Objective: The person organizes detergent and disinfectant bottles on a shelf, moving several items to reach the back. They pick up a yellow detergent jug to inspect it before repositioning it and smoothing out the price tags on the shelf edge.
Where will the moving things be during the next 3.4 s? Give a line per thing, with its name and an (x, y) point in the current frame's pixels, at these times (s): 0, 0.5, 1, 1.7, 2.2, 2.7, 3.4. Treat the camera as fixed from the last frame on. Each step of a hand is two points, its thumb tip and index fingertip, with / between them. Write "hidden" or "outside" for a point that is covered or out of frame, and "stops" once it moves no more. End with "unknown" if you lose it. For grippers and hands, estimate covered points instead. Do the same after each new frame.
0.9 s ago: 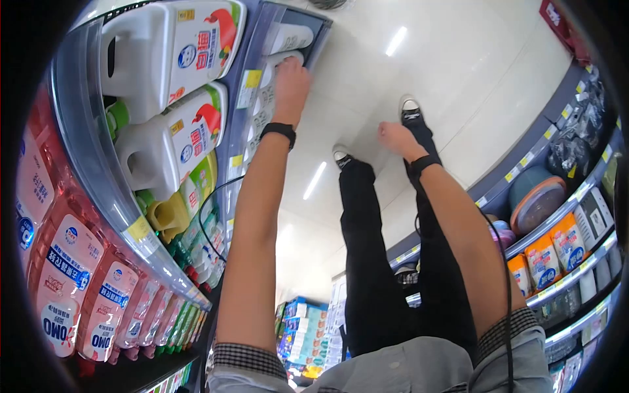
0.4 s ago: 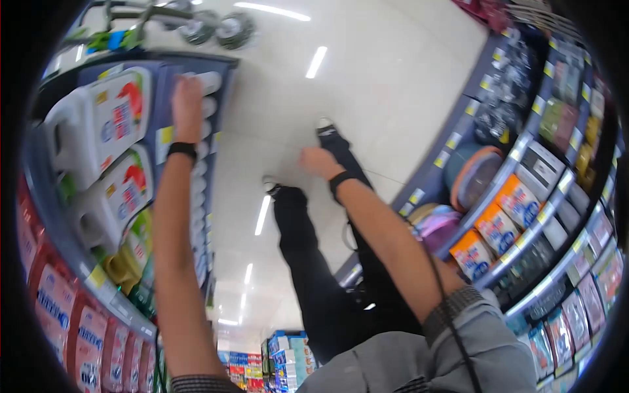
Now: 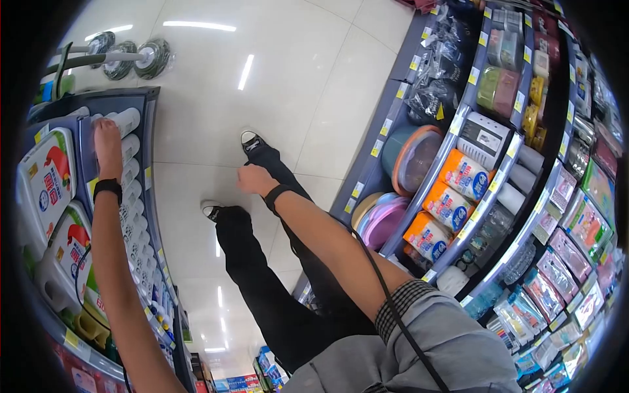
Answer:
left hand: (109, 131)/(106, 121) (170, 158)/(170, 149) (292, 298)/(292, 282) (245, 361)/(244, 355) outside outside outside
right hand: (239, 182)/(243, 179) (248, 163)/(251, 162) (237, 244)/(242, 239) (254, 246)/(260, 230) outside/(193, 378) outside outside

